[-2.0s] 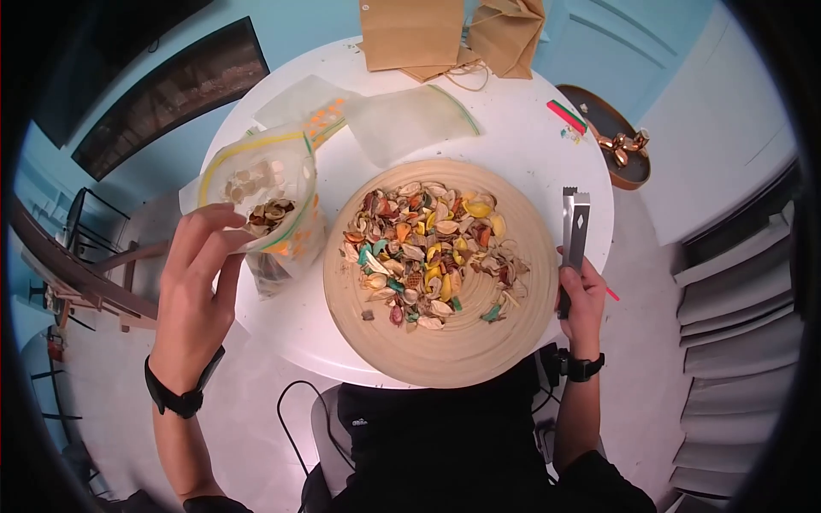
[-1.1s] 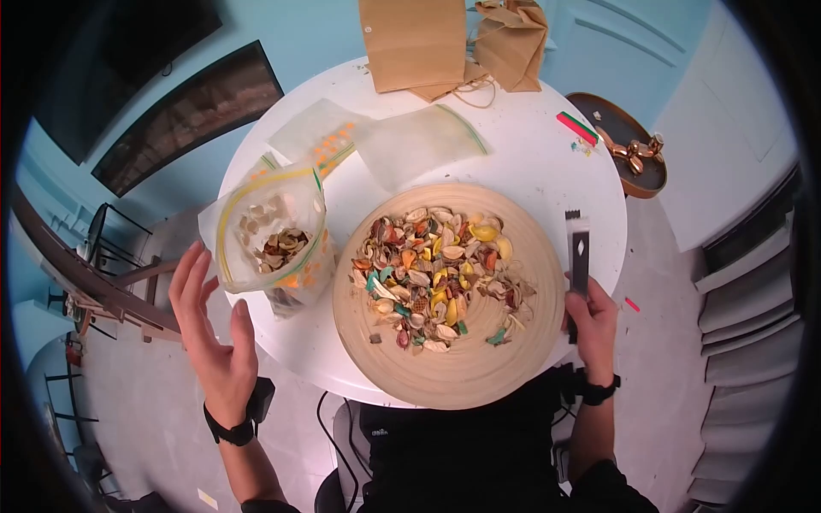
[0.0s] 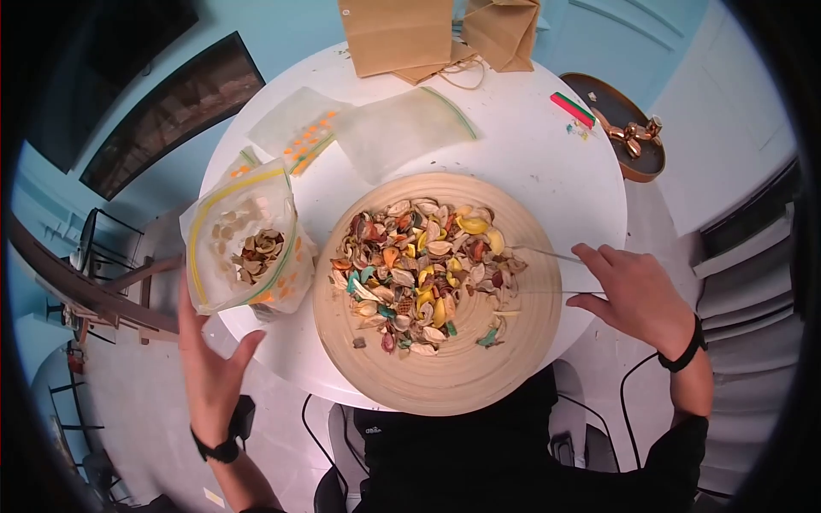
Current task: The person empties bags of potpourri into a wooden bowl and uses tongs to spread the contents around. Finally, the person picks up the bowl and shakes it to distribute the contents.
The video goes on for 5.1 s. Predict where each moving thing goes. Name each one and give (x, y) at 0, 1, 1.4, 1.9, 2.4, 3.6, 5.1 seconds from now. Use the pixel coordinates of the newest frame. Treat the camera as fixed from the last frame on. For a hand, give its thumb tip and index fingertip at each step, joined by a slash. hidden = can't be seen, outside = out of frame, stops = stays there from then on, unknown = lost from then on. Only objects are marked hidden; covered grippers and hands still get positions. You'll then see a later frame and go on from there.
metal tongs: (554, 273) (486, 294) (480, 286) (472, 302) (461, 299) (361, 254) (501, 285)
orange-dotted zip bag of potpourri: (251, 241) (271, 260) (266, 256) (271, 266) (270, 267) (281, 266) (264, 256)
left hand: (255, 335)/(200, 275) (266, 373)/(282, 342) (251, 358)/(271, 317) (248, 378)/(273, 342) (248, 377)/(276, 345) (255, 376)/(270, 344) (253, 353)/(259, 334)
right hand: (578, 298)/(582, 251) (521, 309)/(511, 271) (509, 306)/(504, 268) (506, 323)/(500, 283) (512, 313)/(492, 281) (420, 272)/(419, 231) (519, 307)/(539, 292)

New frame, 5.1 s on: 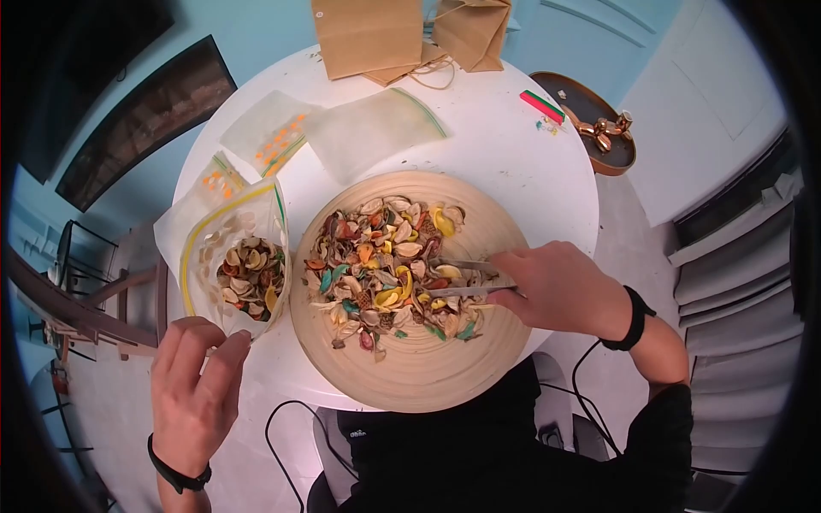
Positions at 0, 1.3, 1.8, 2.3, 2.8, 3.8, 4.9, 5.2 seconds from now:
metal tongs: (477, 278) (311, 233) (545, 289) (533, 277) (525, 297) (524, 306) (543, 309) (543, 299)
orange-dotted zip bag of potpourri: (240, 259) (241, 253) (205, 191) (233, 114) (492, 52) (539, 115) stops
clear zip bag with green and yellow seal: (372, 132) (372, 132) (372, 132) (372, 132) (372, 132) (378, 105) (217, 211) (245, 253)
left hand: (233, 358)/(239, 336) (244, 342)/(235, 327) (139, 161)/(130, 162) (173, 95)/(169, 94) outside (448, 131)/(456, 107) (218, 303)/(203, 291) (225, 320)/(222, 309)
right hand: (496, 298)/(515, 283) (346, 260)/(370, 225) (539, 321)/(541, 287) (533, 318)/(529, 280) (524, 328)/(533, 288) (527, 337)/(533, 296) (532, 339)/(548, 298) (542, 328)/(556, 278)

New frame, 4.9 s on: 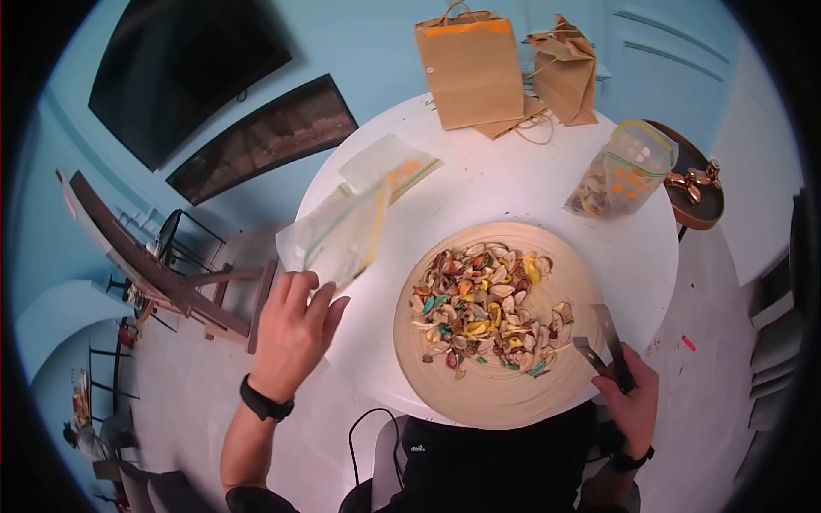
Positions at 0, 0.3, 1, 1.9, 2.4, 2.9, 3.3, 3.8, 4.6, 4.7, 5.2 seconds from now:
metal tongs: (608, 355) (605, 344) hidden (474, 297) (513, 278) (546, 259) (507, 246) (461, 259) (523, 252) (525, 271) (569, 286)
clear zip bag with green and yellow seal: (344, 233) (363, 271) (426, 277) (430, 264) (409, 262) (362, 249) (347, 281) (348, 275) (382, 265) (390, 266) (399, 268)
left hand: (337, 303)/(328, 290) (339, 317)/(339, 307) (471, 358)/(465, 352) (374, 313)/(369, 286) (392, 307)/(385, 301) (313, 294)/(316, 302) (292, 309)/(298, 317) (291, 302)/(295, 309) (332, 286)/(326, 285) (348, 294)/(340, 286) (371, 308)/(360, 295)
right hand: (593, 382)/(615, 346) (600, 371)/(619, 326) (499, 299)/(501, 288) (509, 320)/(516, 277) (456, 294)/(469, 270) (565, 279)/(574, 255) (521, 254)/(538, 248) (484, 262)/(505, 253) (537, 259)/(555, 253) (546, 273)/(566, 271) (589, 288)/(598, 287)

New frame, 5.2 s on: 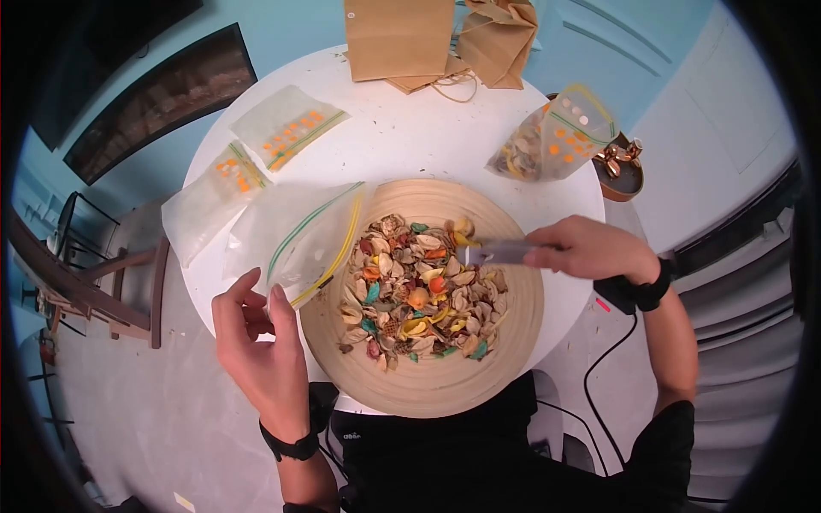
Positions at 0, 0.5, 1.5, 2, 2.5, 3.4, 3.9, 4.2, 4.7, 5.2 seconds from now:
metal tongs: (503, 253) (476, 297) (494, 274) (543, 306) (547, 302) (483, 288) (464, 303) (476, 294) (386, 264) (501, 268)
clear zip bag with green and yellow seal: (301, 237) (308, 244) (312, 265) (307, 260) (311, 259) (317, 264) (330, 258) (329, 261) (327, 248) (313, 244)
left hand: (273, 293)/(258, 277) (276, 297)/(261, 281) (300, 328)/(281, 305) (264, 318)/(249, 299) (254, 314)/(237, 298) (260, 326)/(242, 309) (313, 331)/(289, 288) (316, 324)/(293, 286) (327, 317)/(308, 281) (279, 308)/(261, 274)
right hand: (529, 256)/(534, 254) (492, 318)/(506, 292) (511, 296)/(531, 283) (554, 332)/(565, 301) (565, 320)/(580, 300) (504, 293)/(543, 308) (487, 311)/(516, 318) (497, 304)/(517, 315) (397, 273)/(459, 279) (532, 293)/(555, 271)

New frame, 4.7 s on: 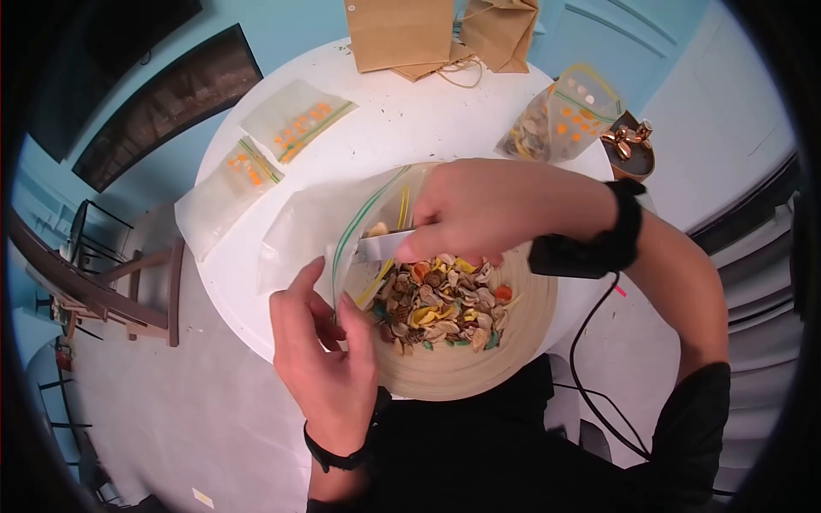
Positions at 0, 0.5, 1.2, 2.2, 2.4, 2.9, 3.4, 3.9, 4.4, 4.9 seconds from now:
metal tongs: (395, 244) (510, 245) (503, 271) (504, 270) (503, 270) (507, 249) (550, 256) (526, 273) (510, 279) (502, 277)
left hand: (339, 299)/(319, 263) (291, 292)/(273, 259) (287, 293)/(267, 259) (285, 299)/(266, 265) (291, 294)/(272, 262) (301, 295)/(282, 264) (297, 301)/(280, 269) (294, 301)/(277, 268) unknown
right hand: (406, 252)/(468, 257) (541, 269)/(564, 247) (537, 295)/(531, 256) (517, 298)/(543, 279) (520, 297)/(544, 278) (529, 272)/(543, 259) (566, 280)/(576, 269) (543, 296)/(560, 285) (531, 298)/(545, 283) (524, 295)/(539, 285)

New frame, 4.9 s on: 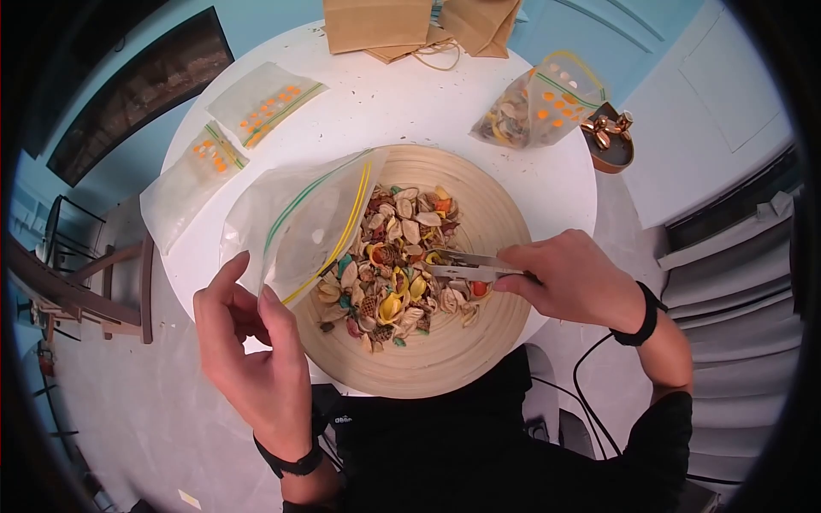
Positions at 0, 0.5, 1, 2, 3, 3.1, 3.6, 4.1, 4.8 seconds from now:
metal tongs: (477, 267) (398, 209) (502, 204) (461, 239) (436, 232) (473, 279) (458, 264) (472, 243) (456, 239)
clear zip bag with green and yellow seal: (301, 222) (286, 218) (270, 206) (292, 216) (277, 213) (263, 206) (279, 215) (282, 229) (308, 215)
left hand: (262, 295)/(244, 261) (269, 294)/(249, 256) (209, 277)/(195, 244) (242, 289)/(224, 254) (227, 279)/(210, 243) (202, 270)/(188, 239) (213, 277)/(197, 248) (234, 276)/(210, 264) (267, 275)/(252, 250)
right hand: (501, 286)/(517, 275) (435, 235)/(473, 226) (523, 225)/(535, 218) (485, 260)/(501, 251) (482, 276)/(495, 235) (494, 306)/(497, 258) (491, 295)/(491, 249) (489, 275)/(507, 241) (473, 263)/(487, 241)

